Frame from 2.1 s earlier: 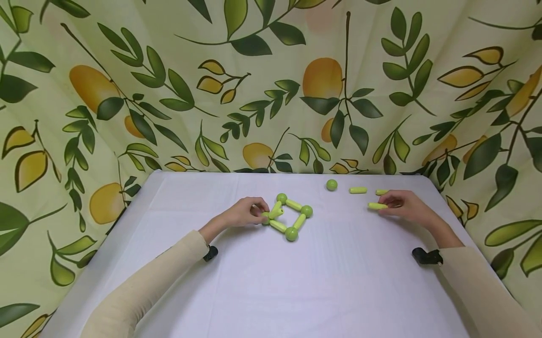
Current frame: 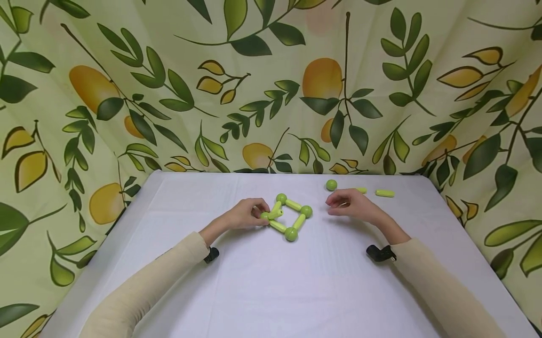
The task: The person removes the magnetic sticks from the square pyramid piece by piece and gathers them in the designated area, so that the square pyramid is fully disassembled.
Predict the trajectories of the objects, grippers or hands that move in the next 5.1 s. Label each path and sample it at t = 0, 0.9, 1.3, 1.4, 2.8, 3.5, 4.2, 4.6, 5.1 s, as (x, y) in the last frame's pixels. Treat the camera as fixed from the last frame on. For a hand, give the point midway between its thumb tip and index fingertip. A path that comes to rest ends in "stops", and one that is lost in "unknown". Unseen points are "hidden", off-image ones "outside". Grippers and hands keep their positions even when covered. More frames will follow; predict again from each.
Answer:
lime green magnetic stick: (274, 214) (273, 211) (275, 211) (275, 211) (277, 209) (276, 210) (276, 209) (276, 209) (274, 203)
lime green magnetic stick: (293, 205) (297, 209) (301, 217) stops
green magnetic ball: (281, 198) (289, 200) (298, 204) (299, 205) hidden hidden hidden hidden hidden
left hand: (270, 220) (268, 214) (271, 210) (272, 209) (273, 212) (272, 214) (271, 223) (273, 230) (274, 229)
right hand: (332, 210) (312, 221) (311, 232) (311, 233) (283, 211) (279, 213) (278, 213) (277, 213) (275, 208)

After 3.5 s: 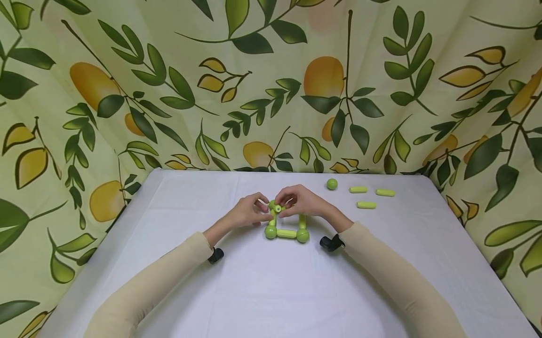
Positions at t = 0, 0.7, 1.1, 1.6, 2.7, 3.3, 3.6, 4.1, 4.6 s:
lime green magnetic stick: (277, 208) (276, 208) (277, 208) (274, 202) (275, 194) (287, 189) (310, 193) (361, 199) (391, 206)
left hand: (272, 213) (272, 222) (273, 228) stops
right hand: (280, 211) (279, 212) (278, 212) (275, 207) (276, 201) (291, 196) (315, 199) (368, 204) (398, 211)

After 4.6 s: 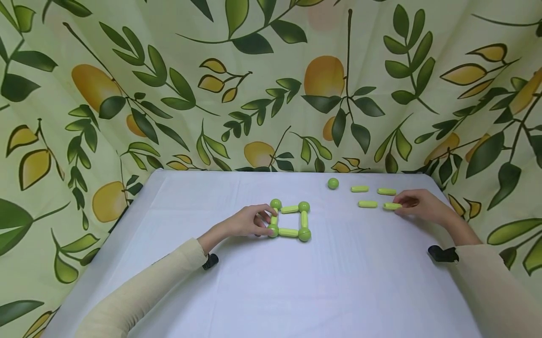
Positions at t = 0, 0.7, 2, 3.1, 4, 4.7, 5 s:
left hand: (277, 227) (277, 227) (273, 207) (279, 206) (282, 208) (302, 207) (305, 206)
right hand: (400, 210) (402, 211) (322, 200) (305, 207) (304, 208) (310, 210) (313, 215)

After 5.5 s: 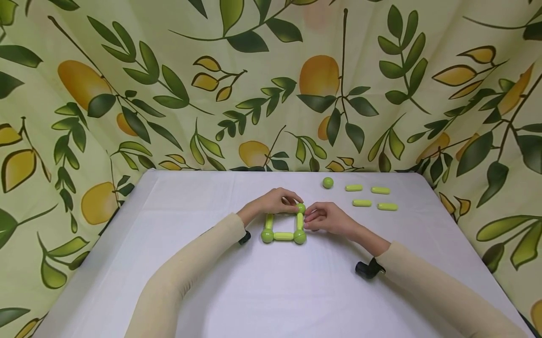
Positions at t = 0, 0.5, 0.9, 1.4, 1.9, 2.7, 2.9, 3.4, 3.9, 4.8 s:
lime green magnetic stick: (300, 222) (298, 220) (299, 219) (300, 218) (312, 213) (365, 221) stops
left hand: (303, 208) (301, 207) (301, 207) (301, 206) (302, 207) (301, 207) (301, 207) (301, 207) (296, 207) (284, 211)
right hand: (308, 222) (303, 223) (302, 223) (301, 224) (315, 218) (369, 226) (372, 225) (371, 223) (372, 222) (333, 212)

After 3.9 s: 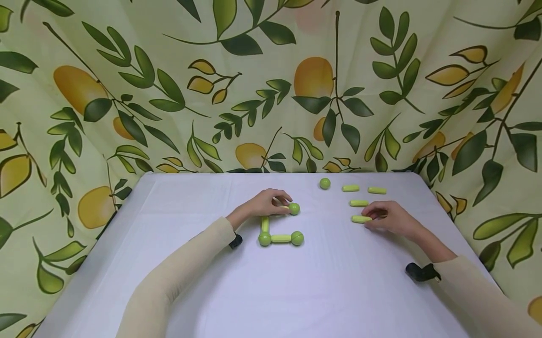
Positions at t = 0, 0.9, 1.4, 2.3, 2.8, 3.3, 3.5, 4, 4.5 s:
green magnetic ball: (294, 208) (293, 208) (294, 208) (295, 210) (296, 212) (298, 214) (302, 216) (322, 211) (334, 201)
left hand: (293, 208) (281, 212) stops
right hand: (368, 222) (329, 212) (304, 206) (296, 212) (296, 215) (299, 217) (303, 218) (324, 212) (336, 203)

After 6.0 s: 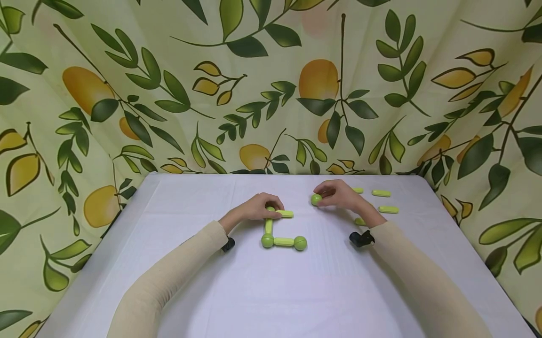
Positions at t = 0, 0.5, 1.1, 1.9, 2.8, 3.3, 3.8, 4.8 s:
lime green magnetic stick: (285, 214) (284, 214) (284, 215) (283, 214) (284, 215) (284, 216) (296, 214) (370, 212)
right hand: (319, 199) (325, 197) (311, 214) (291, 213) (286, 218) (287, 220) (300, 218) (374, 216)

